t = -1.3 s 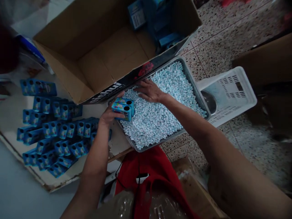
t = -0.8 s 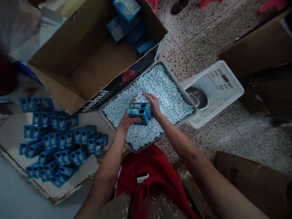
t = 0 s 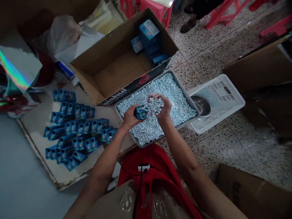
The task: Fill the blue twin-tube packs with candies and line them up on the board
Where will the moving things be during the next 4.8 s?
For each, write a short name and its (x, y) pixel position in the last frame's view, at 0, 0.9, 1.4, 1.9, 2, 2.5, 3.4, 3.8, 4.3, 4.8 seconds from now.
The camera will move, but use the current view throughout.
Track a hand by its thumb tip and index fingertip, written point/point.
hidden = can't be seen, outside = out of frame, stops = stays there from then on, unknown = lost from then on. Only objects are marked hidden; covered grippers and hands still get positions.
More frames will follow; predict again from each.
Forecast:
pair of blue twin-tube packs: (141, 113) (141, 109) (133, 110) (134, 111) (135, 111) (141, 110) (130, 112) (136, 113) (137, 109) (135, 114)
left hand: (145, 119)/(139, 106) (145, 116)/(139, 104) (140, 117)/(132, 105) (138, 119)/(133, 109) (138, 118)/(133, 108) (143, 118)/(142, 105) (136, 120)/(129, 109) (136, 119)/(135, 108) (138, 113)/(134, 103) (140, 121)/(133, 109)
right hand: (161, 95)/(154, 100) (159, 95)/(149, 104) (166, 113)/(169, 112) (156, 106)/(155, 105) (159, 104)/(152, 105) (159, 101)/(150, 105) (149, 101)/(153, 99) (156, 104)/(150, 107) (164, 110)/(157, 107) (143, 121)/(142, 104)

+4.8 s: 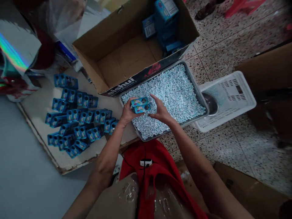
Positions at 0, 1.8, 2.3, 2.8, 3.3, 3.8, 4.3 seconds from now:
pair of blue twin-tube packs: (141, 106) hidden hidden hidden (56, 155) stops
pair of blue twin-tube packs: (166, 10) (155, 4) (150, 9) (131, 31) (140, 64) (133, 99) (130, 114)
left hand: (145, 114)/(138, 100) (98, 52)/(94, 44) (142, 32)/(138, 24) (131, 44)/(130, 28) (137, 78)/(138, 57) (132, 113)/(137, 87) (136, 122)/(131, 106)
right hand: (147, 114)/(148, 95) (159, 18)/(170, 8) (153, 21)/(157, 11) (139, 46)/(142, 46) (149, 46)/(142, 60) (133, 98)/(139, 88) (151, 102)/(150, 100)

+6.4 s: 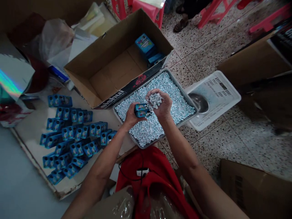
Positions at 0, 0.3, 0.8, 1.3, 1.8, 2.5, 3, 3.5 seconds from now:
pair of blue twin-tube packs: (141, 111) (142, 108) (141, 108) (135, 113) (135, 113) (139, 112) (141, 112) (130, 116)
left hand: (147, 118)/(139, 104) (148, 117)/(139, 103) (146, 117)/(137, 103) (140, 120)/(130, 109) (139, 120)/(133, 107) (142, 117)/(141, 105) (141, 115)/(139, 105) (138, 121)/(127, 110)
right hand: (161, 91)/(153, 95) (162, 92)/(153, 98) (162, 104)/(159, 104) (146, 109)/(154, 107) (159, 101)/(153, 104) (155, 97)/(147, 102) (160, 103)/(158, 103) (147, 102)/(150, 99)

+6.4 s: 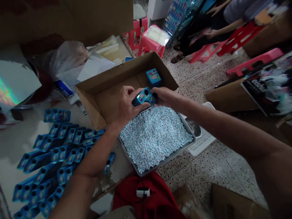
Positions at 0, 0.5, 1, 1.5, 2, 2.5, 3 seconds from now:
pair of blue twin-tube packs: (144, 97) (152, 124) (139, 139) (136, 152) (157, 137) (151, 137) (154, 138)
left hand: (148, 104)/(143, 90) (147, 125)/(147, 114) (140, 142)/(131, 130) (136, 155)/(131, 145) (158, 142)/(151, 129) (153, 144)/(145, 131) (157, 145)/(151, 131)
right hand: (145, 90)/(149, 94) (156, 114)/(156, 121) (156, 128)/(155, 134) (143, 123)/(139, 118) (153, 119)/(151, 124) (171, 122)/(156, 121) (179, 127)/(161, 122)

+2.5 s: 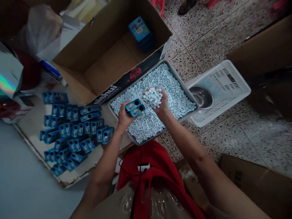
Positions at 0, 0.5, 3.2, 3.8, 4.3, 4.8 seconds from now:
pair of blue twin-tube packs: (135, 108) (138, 108) (142, 111) (138, 108) (138, 107) (137, 116)
left hand: (141, 116)/(131, 104) (145, 116)/(137, 103) (142, 118)/(140, 104) (142, 115)/(138, 102) (141, 114)/(134, 101) (143, 127)/(133, 106)
right hand: (156, 88)/(141, 91) (159, 89)/(141, 88) (160, 92)/(149, 92) (157, 90)/(147, 95) (152, 104)/(146, 102) (138, 122)/(137, 108)

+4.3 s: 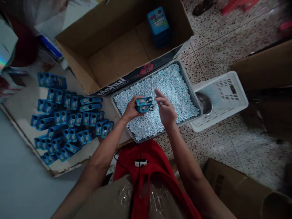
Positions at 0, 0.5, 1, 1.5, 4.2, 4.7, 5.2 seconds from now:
pair of blue twin-tube packs: (145, 105) (144, 113) (137, 113) (138, 115) (81, 152) stops
pair of blue twin-tube packs: (158, 21) (158, 21) (158, 21) (158, 21) (148, 24) (98, 84) (120, 111)
left hand: (147, 112)/(142, 98) (149, 125)/(141, 102) (142, 121)/(136, 107) (141, 121)/(135, 108) unknown
right hand: (164, 104)/(157, 101) (142, 120)/(144, 105) (147, 111)/(147, 97) (148, 102)/(149, 101) (147, 40)/(160, 13) (117, 100)/(131, 61) unknown

